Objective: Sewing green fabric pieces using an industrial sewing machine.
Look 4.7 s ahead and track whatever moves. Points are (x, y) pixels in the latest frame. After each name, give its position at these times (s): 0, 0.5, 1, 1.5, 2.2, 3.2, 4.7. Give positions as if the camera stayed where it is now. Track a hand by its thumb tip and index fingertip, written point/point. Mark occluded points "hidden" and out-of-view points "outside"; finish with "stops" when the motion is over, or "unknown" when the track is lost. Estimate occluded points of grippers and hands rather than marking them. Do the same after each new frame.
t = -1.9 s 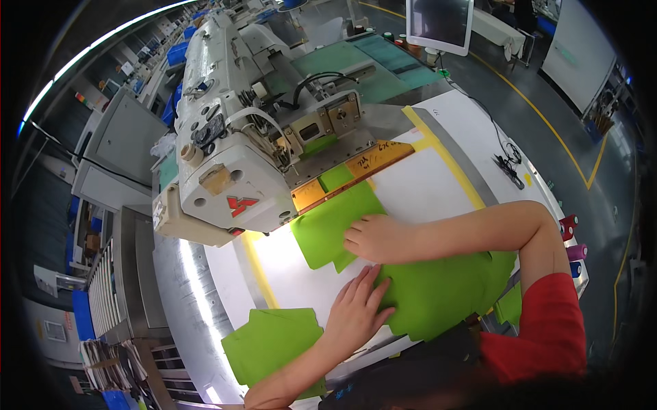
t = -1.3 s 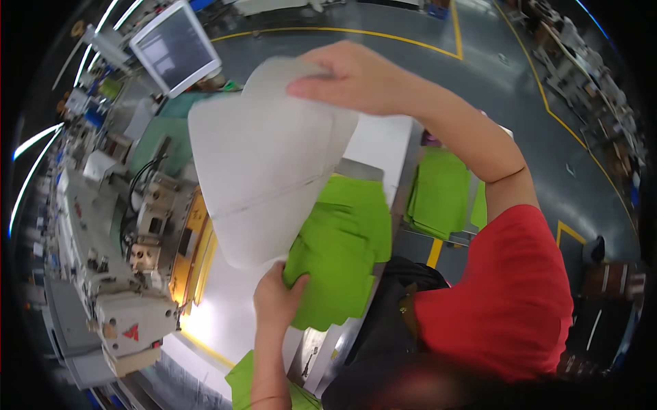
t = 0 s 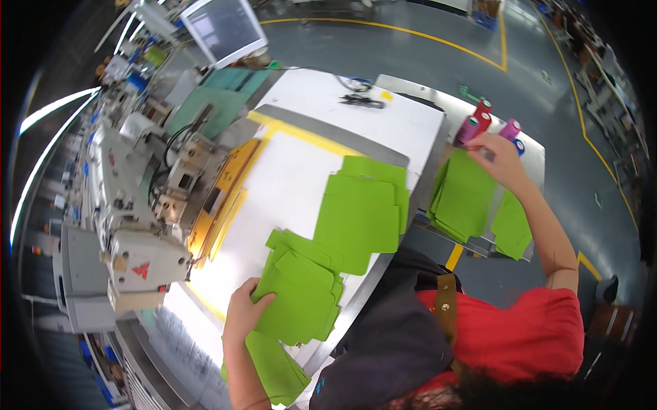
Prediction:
stack of notched green fabric pieces: (298, 291) (298, 276) stops
small bunch of green fabric pieces: (361, 213) (374, 217) (319, 292) (312, 287) stops
stack of angular green fabric pieces: (271, 369) (264, 356) (253, 360) (244, 372) (221, 370) stops
angular green fabric piece: hidden hidden hidden (243, 372) (228, 374) (230, 222) (223, 196)
left hand: (271, 297)/(265, 283) (251, 348)/(220, 333) (239, 357)/(229, 356) (220, 374)/(214, 373) (205, 382)/(204, 382) (259, 266)/(247, 250) (259, 246)/(229, 226)
right hand: (469, 154)/(470, 147) (376, 192)/(366, 182) (313, 273)/(303, 260) (267, 252)/(262, 248) (256, 263)/(252, 262) (253, 195)/(242, 195) (266, 220)/(247, 201)

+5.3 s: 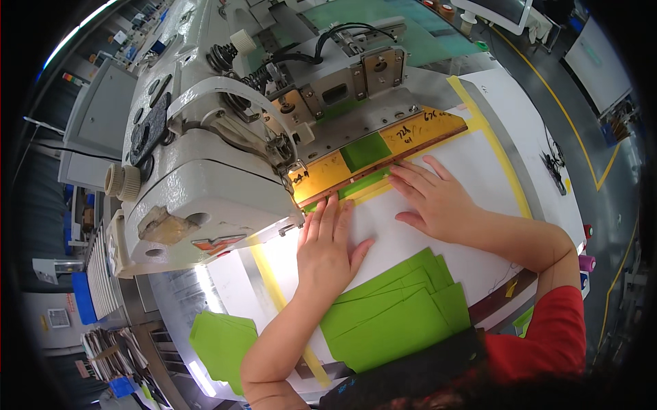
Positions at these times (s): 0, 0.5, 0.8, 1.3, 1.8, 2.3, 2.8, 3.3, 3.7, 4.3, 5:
notched green fabric piece: hidden hidden hidden hidden hidden hidden (399, 326) (398, 333) (395, 324) (376, 234) (378, 231)
left hand: (369, 240)/(346, 201) (366, 242)/(343, 204) (362, 240)/(342, 205) (356, 242)/(332, 212) (364, 242)/(340, 210) (369, 242)/(341, 211) (362, 294)/(351, 274) (370, 331)/(361, 317) (356, 319)/(351, 309) (350, 247)/(334, 215) (357, 245)/(337, 211)

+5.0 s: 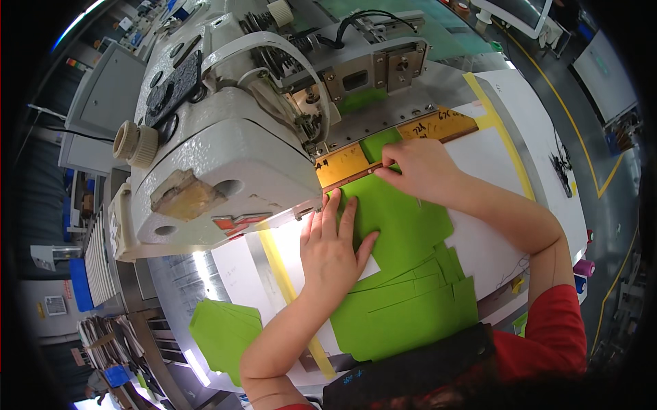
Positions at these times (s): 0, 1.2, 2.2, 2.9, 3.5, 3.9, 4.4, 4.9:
right hand: (378, 173)/(391, 165) (385, 220)/(370, 192) (388, 225)/(382, 185) (395, 223)/(390, 182) (398, 219)/(389, 182) (398, 219)/(390, 182) (396, 221)/(385, 184) (400, 220)/(388, 188)

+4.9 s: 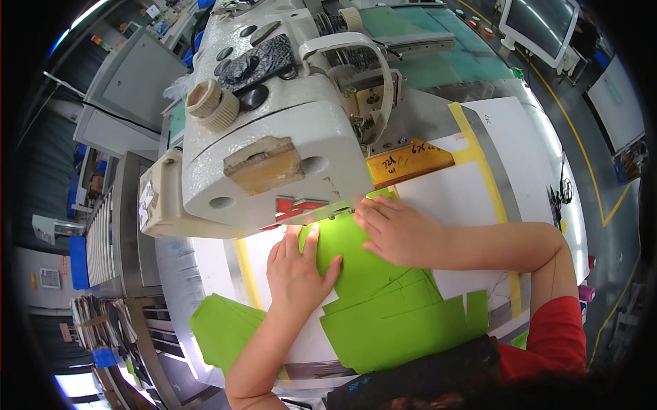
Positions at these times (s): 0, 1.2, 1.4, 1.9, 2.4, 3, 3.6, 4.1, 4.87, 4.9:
left hand: (333, 258)/(315, 227) (380, 236)/(375, 216) (380, 236)/(373, 211) (386, 240)/(374, 214) (389, 245)/(373, 213) (387, 243)/(375, 207) stops
right hand: (369, 247)/(360, 216) (402, 220)/(395, 207) (400, 217)/(395, 206) (399, 215)/(388, 201) (399, 219)/(390, 206) (403, 228)/(388, 207) stops

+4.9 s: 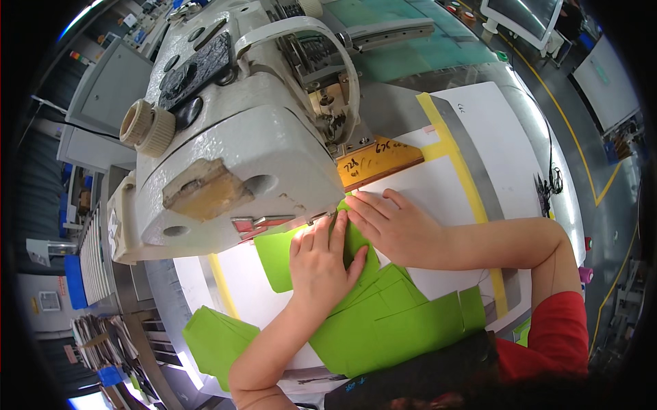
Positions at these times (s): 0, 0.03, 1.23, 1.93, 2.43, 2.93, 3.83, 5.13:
stack of notched green fabric pieces: (392, 326) (392, 326) (403, 325) (369, 334) (365, 340) (365, 340) (360, 319) (339, 356)
angular green fabric piece: hidden hidden hidden (302, 188) (302, 188) (297, 200) (582, 338) hidden
notched green fabric piece: (315, 256) (315, 257) (307, 248) (307, 243) (302, 246) (301, 256) (599, 329) hidden
left hand: (358, 249)/(341, 214) (358, 249)/(341, 214) (416, 344)/(406, 315) (373, 347)/(369, 318) unknown
right hand: (374, 236)/(355, 211) (374, 236)/(355, 211) (363, 261)/(344, 248) (369, 260)/(344, 245) (336, 275)/(318, 260) (341, 282)/(328, 273) (602, 346)/(608, 338) (363, 312)/(365, 308)

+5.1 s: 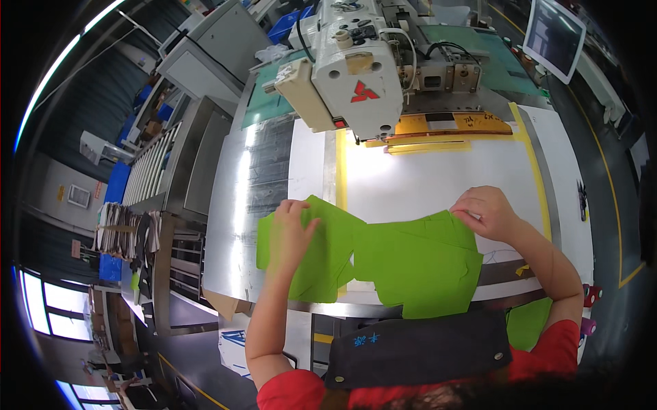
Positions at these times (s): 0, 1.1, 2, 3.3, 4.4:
angular green fabric piece: (310, 244) (335, 194) (424, 164) (431, 142) (435, 130)
left hand: (321, 222)/(311, 205) (321, 167)/(318, 161) (423, 194)/(424, 163) (422, 188)/(416, 151) (426, 191)/(418, 151)
right hand: (457, 213)/(459, 211) (377, 187)/(371, 184) (456, 171)/(449, 160) (441, 183)/(449, 150) (441, 183)/(449, 149)

